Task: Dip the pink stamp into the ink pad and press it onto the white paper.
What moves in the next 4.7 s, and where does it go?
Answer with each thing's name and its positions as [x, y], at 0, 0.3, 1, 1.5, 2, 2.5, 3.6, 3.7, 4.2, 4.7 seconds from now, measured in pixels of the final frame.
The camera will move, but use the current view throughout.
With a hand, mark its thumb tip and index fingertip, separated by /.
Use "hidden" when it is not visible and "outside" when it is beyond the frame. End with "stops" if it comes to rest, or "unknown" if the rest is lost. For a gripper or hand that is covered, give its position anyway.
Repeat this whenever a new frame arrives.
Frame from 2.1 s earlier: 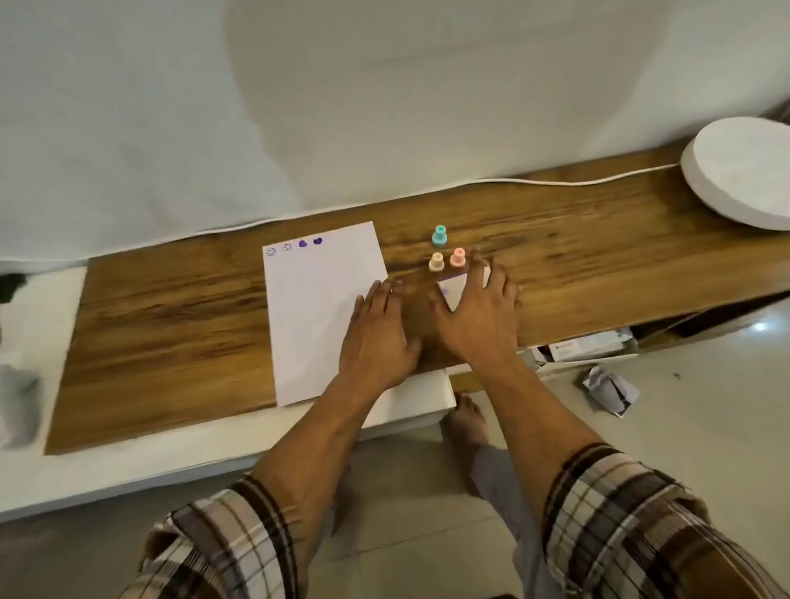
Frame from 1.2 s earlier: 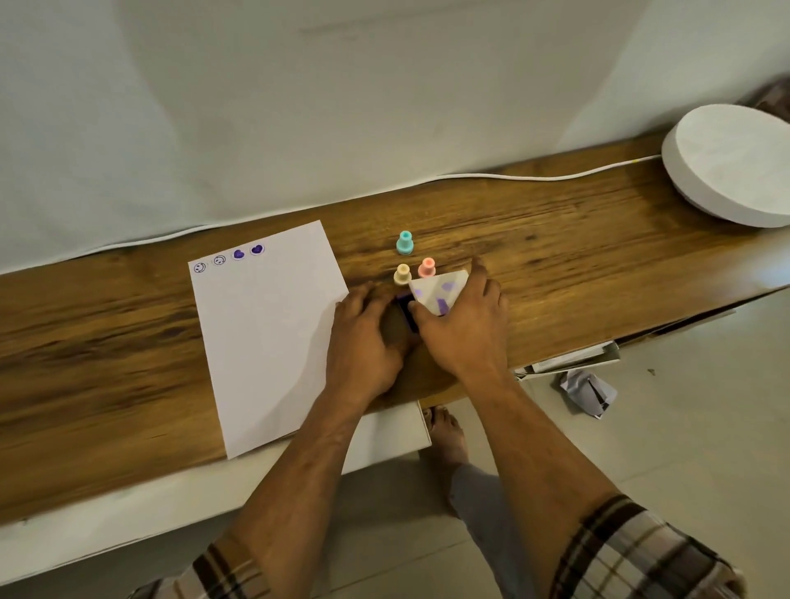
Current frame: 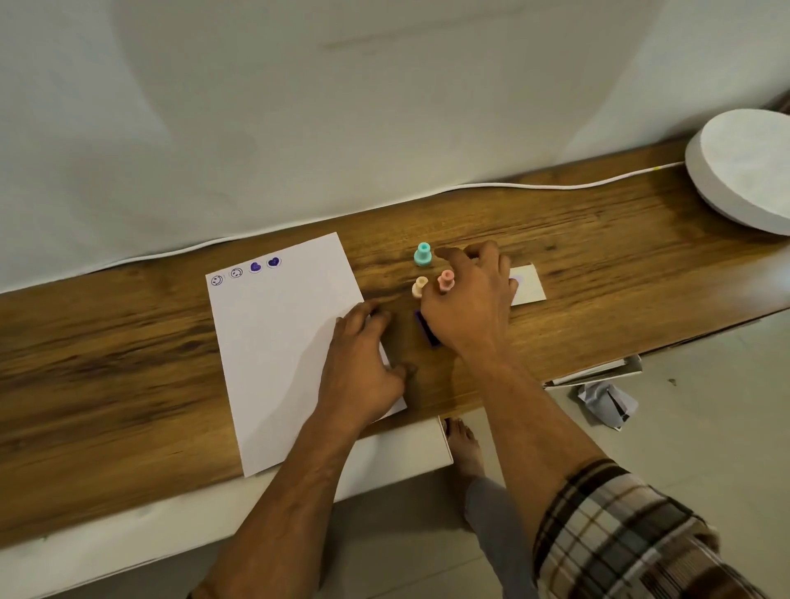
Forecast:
pink stamp: [447, 279] [452, 267] [409, 323] [455, 293] [434, 312] [434, 313] [432, 313] [431, 313] [431, 312] [392, 299]
small pink stamp cap: [446, 285] [445, 272] [394, 326] [395, 326] [419, 338] [422, 342] [421, 342] [421, 342] [420, 342] [290, 313]
left hand: [414, 359]/[388, 308] [406, 347]/[383, 294] [401, 337]/[392, 315] [399, 340]/[394, 319] [422, 353]/[416, 325] [421, 356]/[418, 327] [419, 356]/[416, 326] [419, 357]/[416, 327] [418, 355]/[415, 325] [298, 321]/[283, 300]
right hand: [428, 283]/[444, 257] [449, 276]/[456, 262] [409, 326]/[414, 309] [456, 296]/[459, 281] [443, 315]/[435, 296] [445, 313]/[439, 300] [438, 320]/[435, 303] [436, 324]/[433, 300] [437, 313]/[435, 300] [387, 304]/[396, 282]

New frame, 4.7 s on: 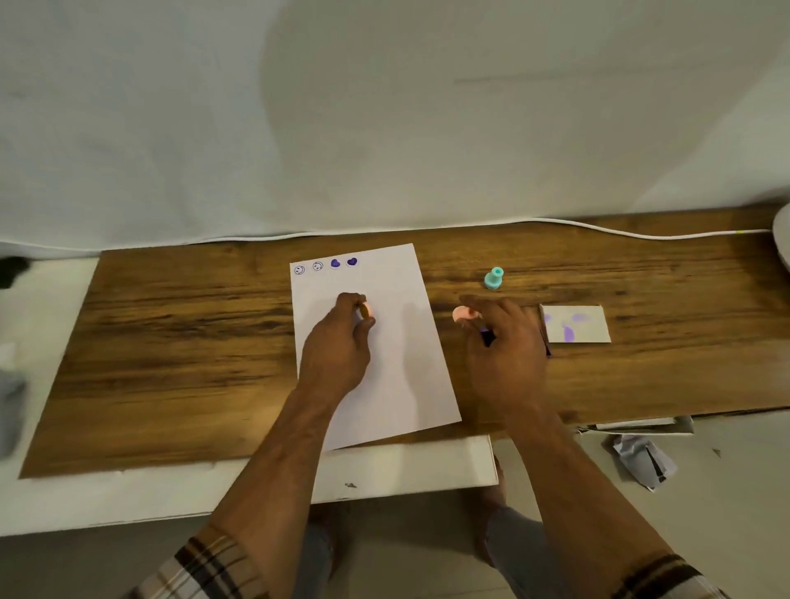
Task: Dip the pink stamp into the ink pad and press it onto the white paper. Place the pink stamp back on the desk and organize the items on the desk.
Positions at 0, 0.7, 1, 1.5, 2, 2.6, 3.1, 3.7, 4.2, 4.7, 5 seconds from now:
white paper sheet with purple stamp marks: [368, 342] [390, 394] [389, 391] [388, 388] [390, 388] [389, 388] [391, 388] [377, 337] [384, 342] stops
pink stamp: [464, 315] [403, 299] [394, 290] [396, 290] [397, 295] [399, 293] [412, 285] [454, 280] [445, 329] [449, 463] [490, 538]
small pink stamp cap: [364, 311] [391, 350] [390, 348] [391, 348] [392, 347] [391, 347] [392, 349] [370, 313] [387, 350] [375, 456] [410, 483]
left hand: [372, 319]/[360, 298] [388, 360]/[385, 334] [385, 356]/[384, 333] [383, 357]/[382, 336] [382, 355]/[384, 336] [383, 357]/[384, 334] [384, 356]/[384, 338] [367, 328]/[367, 306] [390, 361]/[384, 337] [383, 467]/[377, 429] [411, 497]/[400, 431]
right hand: [459, 319]/[470, 300] [404, 300]/[408, 289] [401, 289]/[402, 280] [403, 290]/[400, 278] [406, 295]/[404, 283] [404, 300]/[407, 282] [423, 283]/[426, 270] [450, 286]/[458, 271] [443, 332]/[452, 312] [442, 453]/[456, 418] [472, 496]/[502, 457]

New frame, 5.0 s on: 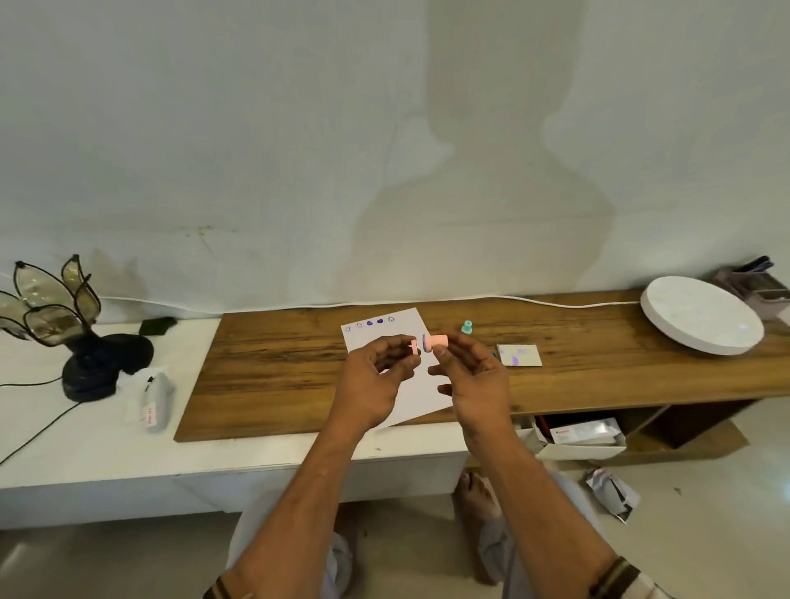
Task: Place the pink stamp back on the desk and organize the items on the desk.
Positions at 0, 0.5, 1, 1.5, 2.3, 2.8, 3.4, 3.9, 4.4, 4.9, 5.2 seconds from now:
pink stamp: [436, 342] [450, 329] [463, 333] [489, 330] [482, 333] stops
small pink stamp cap: [415, 347] [434, 330] [449, 332] [482, 332] stops
white ink pad lid with purple smudges: [518, 354] [518, 354] [518, 354] [518, 354] [518, 354] [515, 356] [515, 351] [479, 366] stops
left hand: [415, 361]/[411, 342] [437, 340]/[434, 323] [454, 346]/[444, 313] [449, 378]/[433, 336] [474, 379]/[459, 350] [472, 378]/[457, 351] [466, 380]/[456, 353] [459, 376]/[451, 353] [463, 370]/[451, 352] [466, 380]/[454, 352] [442, 374]/[425, 348]
right hand: [434, 346]/[441, 330] [450, 338]/[455, 320] [463, 338]/[468, 326] [492, 330]/[498, 321] [487, 331]/[487, 321] [498, 351]/[516, 341] [498, 343]/[535, 337] [463, 364]/[500, 347] [461, 363]/[491, 344] [462, 362]/[494, 342] [440, 362]/[450, 342]

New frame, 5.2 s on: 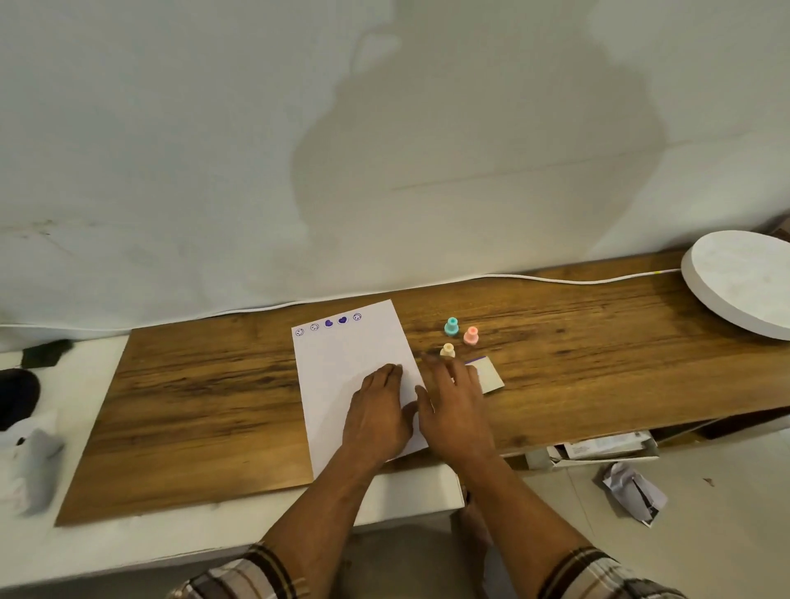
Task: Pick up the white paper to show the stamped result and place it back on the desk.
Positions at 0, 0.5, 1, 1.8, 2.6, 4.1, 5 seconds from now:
white paper sheet with purple stamp marks: [357, 384] [358, 385] [370, 373] [353, 352] [277, 317] [242, 323] [337, 376]
left hand: [419, 400]/[396, 363] [350, 396]/[307, 377] [344, 359]/[345, 375] [327, 346]/[313, 347] [214, 315]/[214, 305] [175, 321]/[164, 306] [290, 406]/[277, 404]
right hand: [414, 388]/[427, 357] [388, 416]/[396, 376] [388, 419]/[397, 377] [393, 381]/[410, 358] [382, 291]/[390, 290] [380, 284]/[392, 282] [415, 385]/[413, 380]

